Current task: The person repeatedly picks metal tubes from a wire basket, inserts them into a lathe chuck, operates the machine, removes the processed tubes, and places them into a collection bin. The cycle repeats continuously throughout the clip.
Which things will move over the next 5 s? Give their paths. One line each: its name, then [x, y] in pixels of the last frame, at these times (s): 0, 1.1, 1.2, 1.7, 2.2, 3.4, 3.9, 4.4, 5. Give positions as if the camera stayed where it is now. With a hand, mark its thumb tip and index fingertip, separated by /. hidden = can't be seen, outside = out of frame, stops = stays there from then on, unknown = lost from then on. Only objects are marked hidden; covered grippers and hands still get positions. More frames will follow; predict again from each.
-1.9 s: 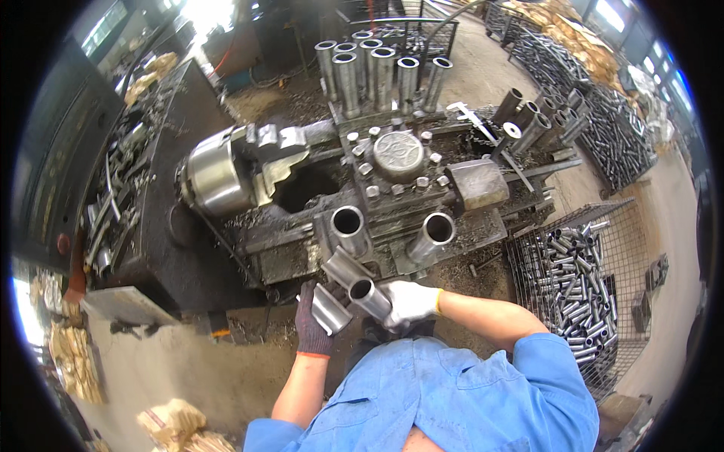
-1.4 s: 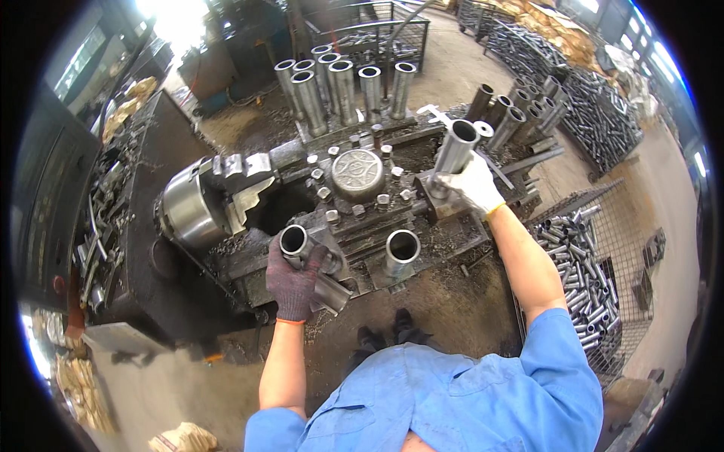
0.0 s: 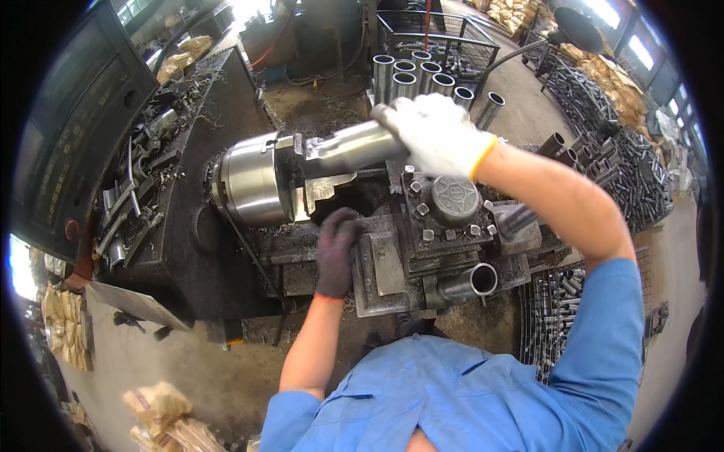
steel tube: [515, 219] [515, 219] [515, 219] [515, 219] [515, 219] outside outside stops
steel tube: [356, 145] [358, 158] [359, 153] [369, 161] [369, 161] hidden hidden hidden hidden
left hand: [350, 226]/[352, 216] [220, 350]/[237, 353] [221, 350]/[234, 349] [116, 214]/[89, 200] [320, 330]/[310, 316] outside outside outside unknown
right hand: [408, 157]/[387, 121] [362, 180]/[350, 156] [368, 170]/[356, 142] [526, 301]/[510, 251] [543, 250]/[550, 228] outside outside unknown

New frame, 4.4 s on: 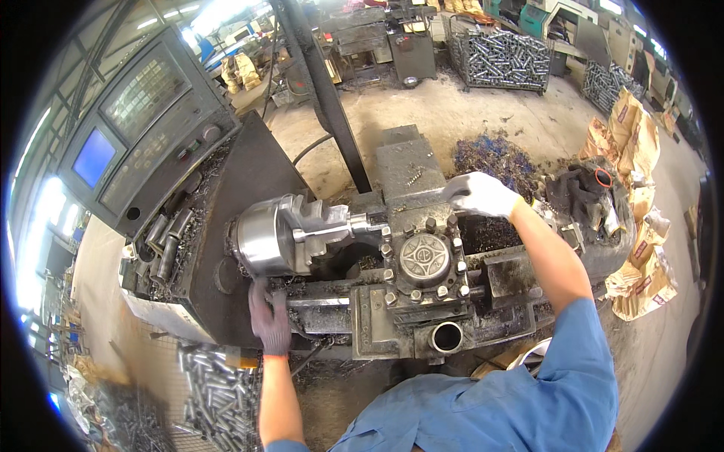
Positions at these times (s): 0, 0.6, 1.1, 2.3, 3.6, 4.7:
steel tube: [443, 338] [443, 338] [443, 338] [443, 338] [443, 338] [406, 348]
steel tube: [360, 223] [361, 221] [361, 221] [291, 322] [518, 329] hidden
split steel sleeve half: hidden hidden hidden [332, 336] [361, 359] [358, 374]
left hand: [278, 294]/[263, 283] [294, 238]/[271, 208] [287, 217]/[266, 197] [310, 357]/[290, 295] [342, 329]/[375, 329] [352, 353]/[372, 343]
right hand: [455, 210]/[450, 203] [384, 227]/[379, 219] [383, 240]/[389, 228] [324, 368]/[337, 316] [499, 323]/[522, 308] [402, 349]/[410, 325]

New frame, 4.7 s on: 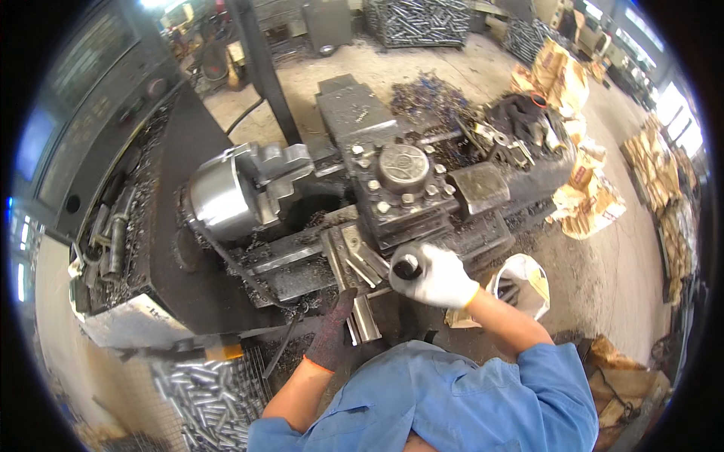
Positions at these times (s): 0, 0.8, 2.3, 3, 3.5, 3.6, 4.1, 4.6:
steel tube: [407, 270] [281, 162] [307, 150] hidden hidden hidden hidden hidden
split steel sleeve half: [362, 320] [309, 162] hidden hidden hidden hidden hidden hidden
left hand: [351, 295]/[363, 283] [255, 250]/[245, 223] [155, 146]/[122, 129] outside [575, 428]/[579, 421] [579, 421]/[576, 419] outside outside
right hand: [399, 278]/[399, 251] [326, 181]/[304, 134] [426, 225]/[413, 208] [365, 426]/[358, 426] outside outside unknown

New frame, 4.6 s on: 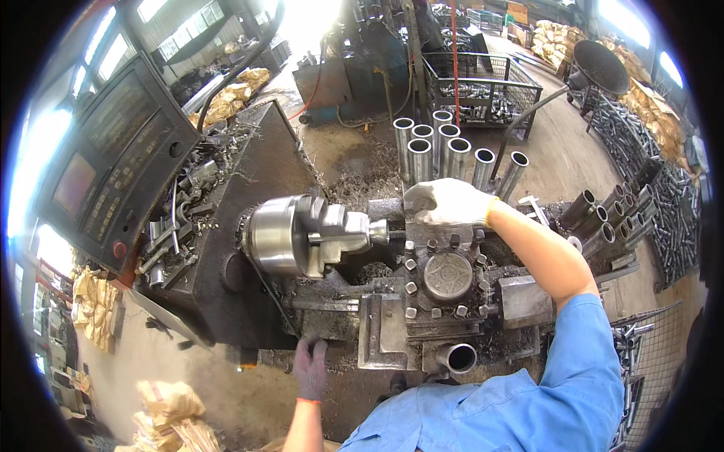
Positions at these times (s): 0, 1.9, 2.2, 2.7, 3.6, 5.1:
steel tube: [379, 232] [474, 160] [501, 258] [357, 368] [453, 364] [453, 364]
steel tube: [455, 358] [381, 324] [387, 327] [387, 327] [369, 309] [389, 230]
split steel sleeve half: hidden [478, 181] [500, 223] [367, 367] [381, 363] hidden
split steel sleeve half: hidden hidden hidden [379, 359] [393, 329] hidden
left hand: [326, 346]/[323, 339] [403, 335]/[393, 316] [385, 338]/[364, 307] [361, 344]/[363, 334] [393, 319]/[372, 287] [300, 360]/[304, 358]
right hand: [421, 221]/[410, 198] [461, 206]/[472, 169] [471, 260]/[498, 191] [368, 385]/[374, 378] [448, 386]/[463, 372] [419, 248]/[407, 219]

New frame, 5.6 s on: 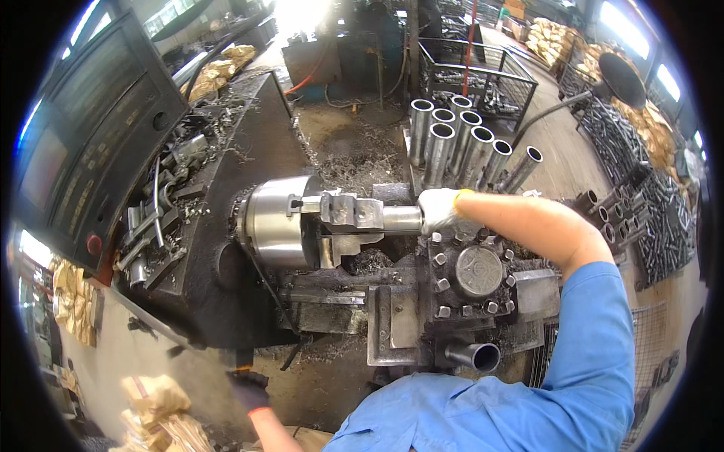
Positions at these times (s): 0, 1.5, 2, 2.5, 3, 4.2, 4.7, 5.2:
steel tube: [473, 356] [473, 356] [459, 360] outside outside hidden hidden hidden
left hand: [224, 371]/[242, 378] [299, 354]/[288, 337] outside outside outside unknown
right hand: [428, 237]/[421, 219] [512, 352]/[519, 325] [452, 361]/[450, 346] outside outside unknown

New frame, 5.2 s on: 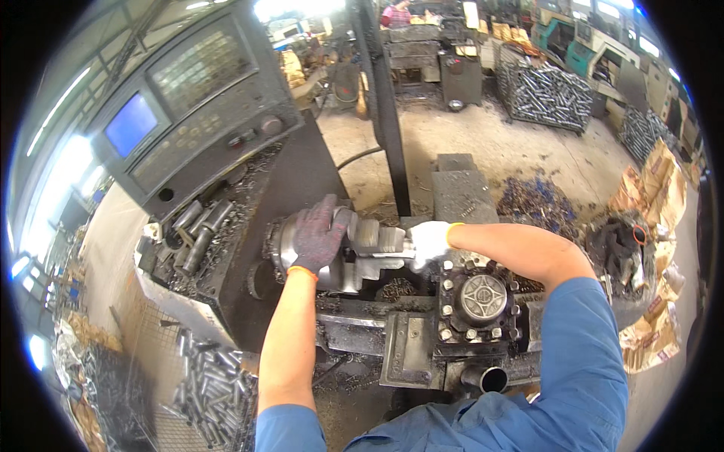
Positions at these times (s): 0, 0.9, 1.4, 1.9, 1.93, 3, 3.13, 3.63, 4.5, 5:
steel tube: [406, 242] [462, 224] [410, 374] [512, 437] [512, 437] hidden hidden hidden hidden hidden
steel tube: [486, 381] [486, 381] [486, 381] [486, 381] [486, 381] [408, 232] [437, 234] [428, 248] [406, 256] [406, 256]
split steel sleeve half: hidden [480, 227] [403, 374] [381, 384] [384, 384] [430, 240] [447, 235] hidden hidden hidden
split steel sleeve half: hidden hidden [417, 366] [418, 362] [418, 362] [432, 222] hidden hidden hidden hidden
left hand: [346, 218]/[330, 198] [370, 271]/[338, 233] [399, 350]/[406, 344] [378, 355]/[396, 361] [380, 356]/[397, 363] [343, 253]/[332, 209] [345, 246]/[339, 205] [260, 379]/[276, 370] [260, 303]/[238, 283] [281, 215]/[258, 184]
right hand: [422, 269]/[431, 255] [496, 250]/[503, 220] [406, 398]/[426, 383] [508, 409]/[534, 386] [496, 397]/[526, 367] [445, 268]/[442, 222] [463, 246]/[456, 220] [448, 268]/[446, 246] [481, 359]/[483, 342] [450, 386]/[446, 376]

